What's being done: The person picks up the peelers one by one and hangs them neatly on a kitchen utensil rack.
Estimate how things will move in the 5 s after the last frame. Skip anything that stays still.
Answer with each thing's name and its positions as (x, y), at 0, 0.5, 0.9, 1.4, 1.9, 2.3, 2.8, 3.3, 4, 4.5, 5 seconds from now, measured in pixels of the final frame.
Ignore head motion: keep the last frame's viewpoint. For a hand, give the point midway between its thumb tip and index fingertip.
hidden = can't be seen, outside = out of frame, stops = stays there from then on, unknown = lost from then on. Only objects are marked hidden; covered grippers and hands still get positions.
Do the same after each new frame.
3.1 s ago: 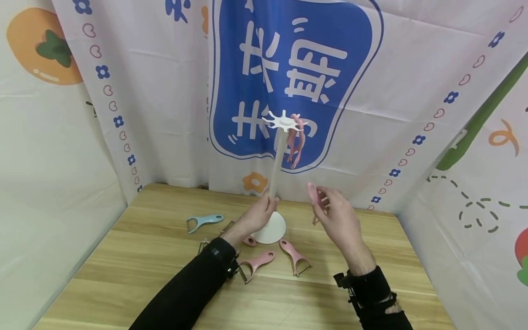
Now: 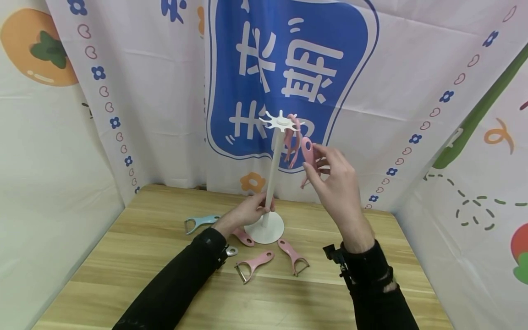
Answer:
pink peeler: (309, 159) (306, 150) (302, 145) (297, 144) (295, 147) stops
right hand: (301, 156) (298, 148) (295, 142) (290, 143) (287, 146) (287, 149) (291, 162) (292, 182) (289, 204) (285, 218) (281, 231)

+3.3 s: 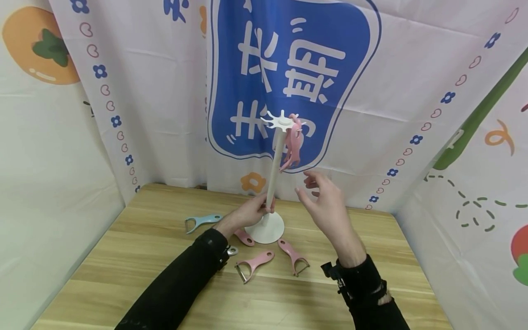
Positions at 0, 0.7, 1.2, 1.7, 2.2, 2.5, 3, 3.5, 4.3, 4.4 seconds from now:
pink peeler: (293, 256) (293, 256) (293, 256) (293, 256) (290, 253) (289, 253) (290, 252) (291, 247) (294, 235) (294, 234)
right hand: (293, 182) (290, 204) (286, 218) (282, 231) (278, 238) (279, 244) (281, 252) (282, 246) (284, 234) (284, 233)

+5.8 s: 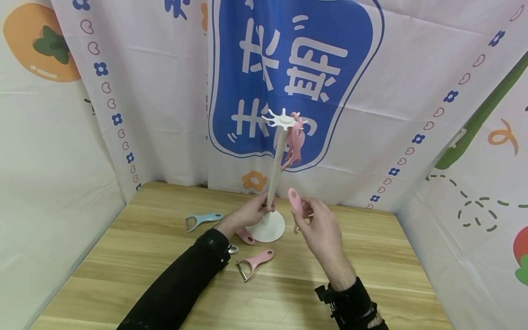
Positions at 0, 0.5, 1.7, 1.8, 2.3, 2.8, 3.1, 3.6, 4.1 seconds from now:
pink peeler: (298, 208) (299, 202) (297, 182) (297, 180) (294, 169) (295, 159) (294, 153) (289, 150) (284, 149)
right hand: (289, 207) (291, 201) (291, 181) (290, 179) (288, 170) (289, 160) (286, 154) (280, 147) (278, 145)

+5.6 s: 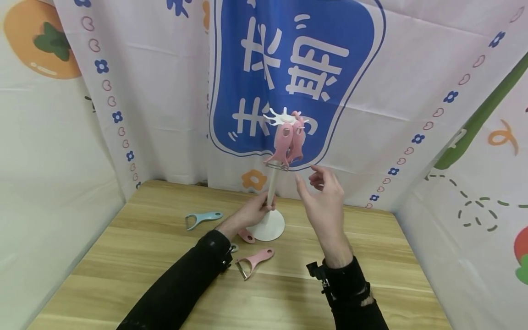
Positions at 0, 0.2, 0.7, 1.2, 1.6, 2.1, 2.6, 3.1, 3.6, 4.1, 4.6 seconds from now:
white utensil rack: (274, 174) (274, 174) (277, 178) (282, 184) stops
left hand: (267, 205) (267, 206) (270, 211) (273, 217) (273, 213) (264, 215) (258, 228) (259, 247) (257, 261) (254, 263) (253, 256)
right hand: (296, 173) (299, 180) (298, 191) (293, 195) (288, 197) (277, 201) (268, 204) (266, 206) stops

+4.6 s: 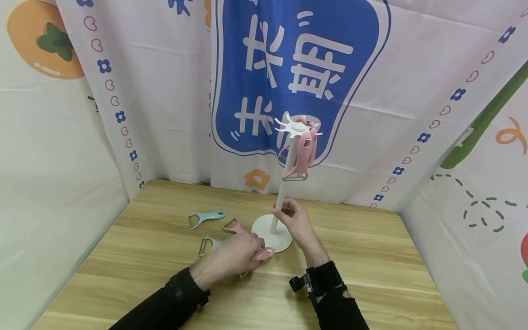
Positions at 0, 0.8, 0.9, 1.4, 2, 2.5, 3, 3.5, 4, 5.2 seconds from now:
pink peeler: (257, 257) (250, 231) (251, 228) (253, 210) (250, 192) (251, 176) (254, 164) (258, 154) (261, 147) (274, 130)
left hand: (255, 256) (249, 232) (248, 228) (249, 209) (246, 191) (246, 174) (249, 161) (253, 152) (255, 143) (269, 127)

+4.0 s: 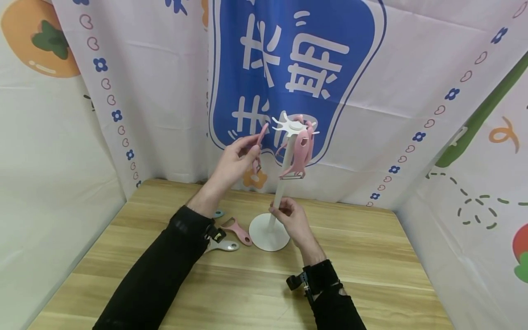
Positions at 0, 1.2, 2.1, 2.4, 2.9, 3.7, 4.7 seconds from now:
pink peeler: (258, 146) (272, 129) (278, 135) stops
left hand: (252, 143) (266, 126) (270, 134) (270, 137) (270, 139) (258, 155) (235, 178)

